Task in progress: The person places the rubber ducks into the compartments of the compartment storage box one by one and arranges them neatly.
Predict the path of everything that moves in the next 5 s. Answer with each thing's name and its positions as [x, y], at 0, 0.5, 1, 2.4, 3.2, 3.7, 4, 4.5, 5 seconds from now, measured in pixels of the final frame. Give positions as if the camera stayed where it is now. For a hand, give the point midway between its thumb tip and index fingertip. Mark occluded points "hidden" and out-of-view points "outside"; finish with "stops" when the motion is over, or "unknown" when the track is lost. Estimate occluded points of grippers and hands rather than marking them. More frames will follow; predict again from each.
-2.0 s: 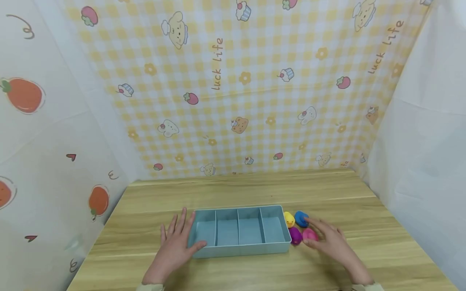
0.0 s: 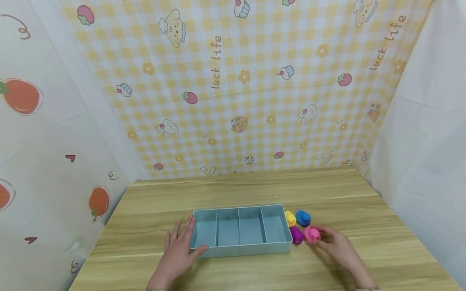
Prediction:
pink rubber duck: [312, 234] [310, 230] [304, 224] [276, 219] [256, 222] [242, 223] [235, 225] [221, 225] [209, 227]
right hand: [311, 237] [308, 230] [303, 223] [273, 221] [252, 225] [239, 226] [230, 227] [217, 227] [204, 230]

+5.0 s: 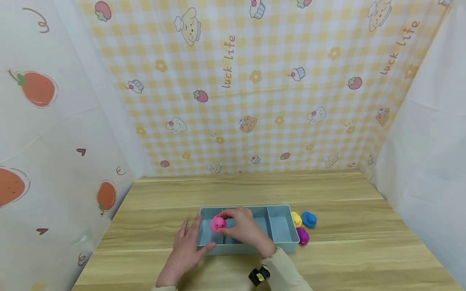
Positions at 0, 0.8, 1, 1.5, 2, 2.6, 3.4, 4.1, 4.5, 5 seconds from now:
pink rubber duck: [218, 225] [211, 227] [211, 228] [209, 229] stops
right hand: [213, 227] [205, 231] [205, 231] [204, 233] [204, 235] [206, 236] [201, 230] [205, 227] [211, 225] [217, 224]

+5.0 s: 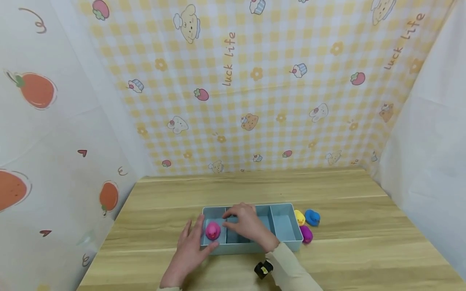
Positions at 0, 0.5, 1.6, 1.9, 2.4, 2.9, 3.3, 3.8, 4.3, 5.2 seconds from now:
right hand: [219, 224] [229, 223] [246, 221] [252, 220] [263, 220] [280, 218] [295, 219] [304, 226] [305, 232] [301, 236]

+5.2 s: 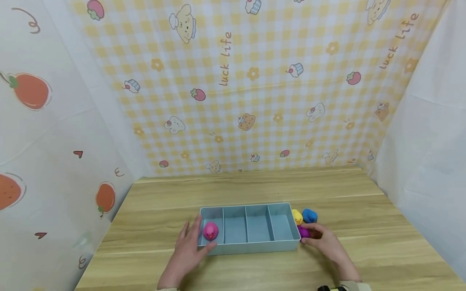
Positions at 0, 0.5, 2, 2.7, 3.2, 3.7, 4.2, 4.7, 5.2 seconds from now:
purple rubber duck: [304, 233] [304, 233] [304, 219] [288, 216] [276, 219] [268, 218] [260, 216] [251, 218] [243, 220]
right hand: [298, 235] [299, 236] [300, 219] [285, 218] [273, 221] [264, 220] [256, 218] [247, 219] [239, 222]

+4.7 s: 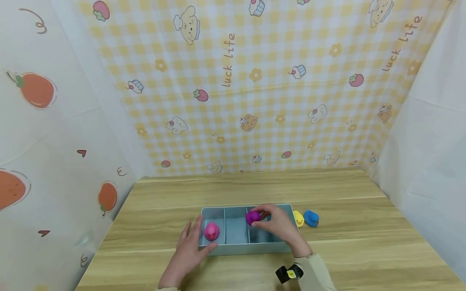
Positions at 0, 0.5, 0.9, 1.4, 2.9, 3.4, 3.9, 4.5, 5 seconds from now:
purple rubber duck: [253, 218] [245, 221] [239, 223] [236, 227] stops
right hand: [249, 220] [240, 223] [234, 227] [230, 232] [229, 231] [230, 227] [235, 226] [240, 225] [246, 226]

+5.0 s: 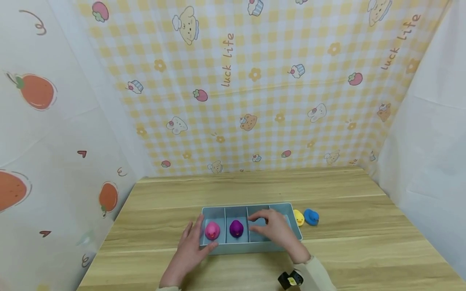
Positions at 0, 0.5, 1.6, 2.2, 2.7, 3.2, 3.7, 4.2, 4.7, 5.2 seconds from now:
right hand: [246, 226] [253, 225] [268, 222] [280, 219] [294, 214] [307, 212] [311, 214] stops

